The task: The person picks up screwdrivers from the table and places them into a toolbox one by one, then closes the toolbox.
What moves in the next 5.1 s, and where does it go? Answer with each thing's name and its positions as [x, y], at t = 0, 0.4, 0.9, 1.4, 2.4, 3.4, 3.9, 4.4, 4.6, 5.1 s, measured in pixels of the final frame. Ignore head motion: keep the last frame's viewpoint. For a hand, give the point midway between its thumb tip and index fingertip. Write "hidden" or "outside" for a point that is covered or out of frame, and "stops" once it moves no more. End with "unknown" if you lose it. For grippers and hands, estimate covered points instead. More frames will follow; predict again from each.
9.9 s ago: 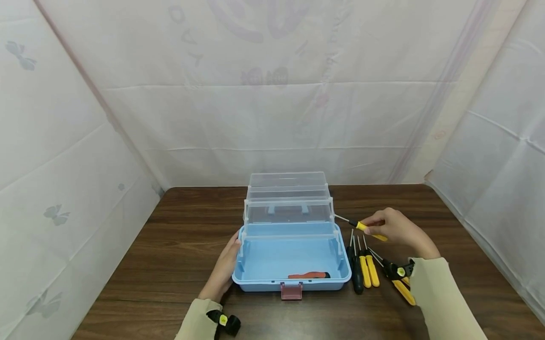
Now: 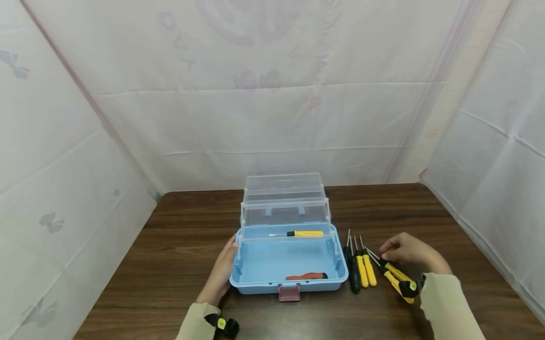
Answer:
yellow and black screwdriver: [390, 267] [390, 267] [390, 267] [390, 266] [390, 266] [389, 263] [387, 256] [383, 248] [381, 246] [374, 237]
right hand: [377, 256] [381, 261] [383, 266] [383, 266] [383, 267] [384, 264] [381, 258] [376, 251] [373, 248] [366, 240]

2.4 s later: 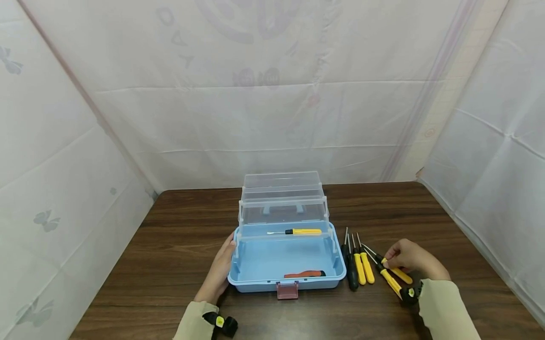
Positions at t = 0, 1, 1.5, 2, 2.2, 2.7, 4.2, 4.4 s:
yellow and black screwdriver: [387, 263] [387, 260] [385, 254] [381, 246] [378, 244] [372, 235] [349, 223] [345, 222]
right hand: [381, 265] [381, 262] [379, 256] [374, 249] [371, 246] [364, 238] [340, 224] [337, 223]

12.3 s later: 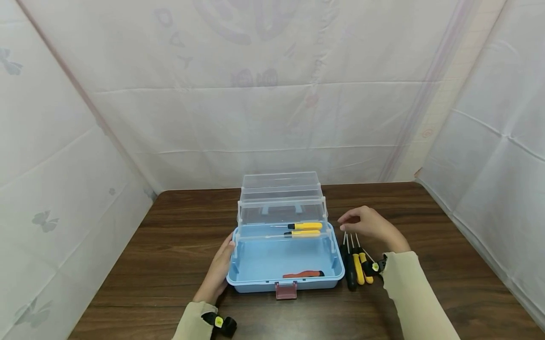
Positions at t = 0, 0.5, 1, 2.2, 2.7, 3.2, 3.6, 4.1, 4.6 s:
right hand: [335, 227] [345, 235] [355, 245] [370, 262] [375, 268] [377, 273] [377, 272] [375, 267] [374, 266]

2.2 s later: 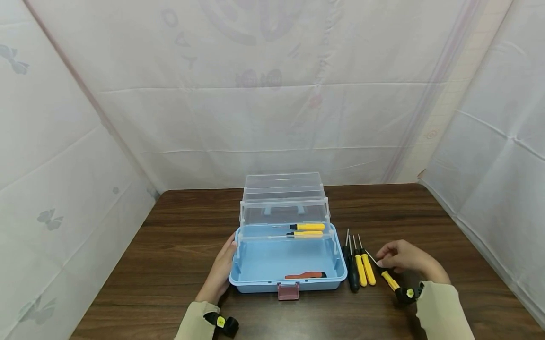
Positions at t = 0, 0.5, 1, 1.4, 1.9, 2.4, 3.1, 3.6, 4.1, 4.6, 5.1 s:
yellow and black screwdriver: [387, 275] [387, 276] [387, 276] [387, 273] [387, 269] [385, 266] [385, 265] [384, 262] [383, 257] [379, 249] [376, 245]
right hand: [373, 263] [378, 270] [380, 275] [380, 274] [378, 269] [376, 267] [377, 267] [376, 263] [375, 258] [371, 252] [367, 247]

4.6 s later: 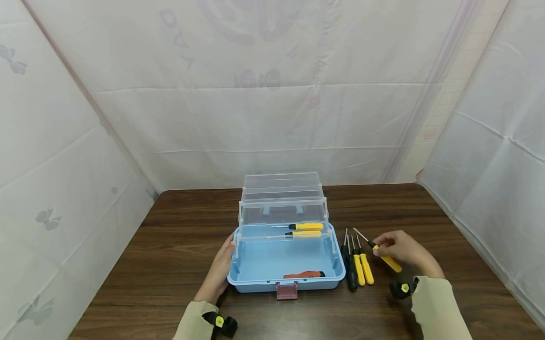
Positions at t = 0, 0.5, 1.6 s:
yellow and black screwdriver: [377, 248] [374, 245] [361, 230]
right hand: [369, 251] [366, 247] [351, 232]

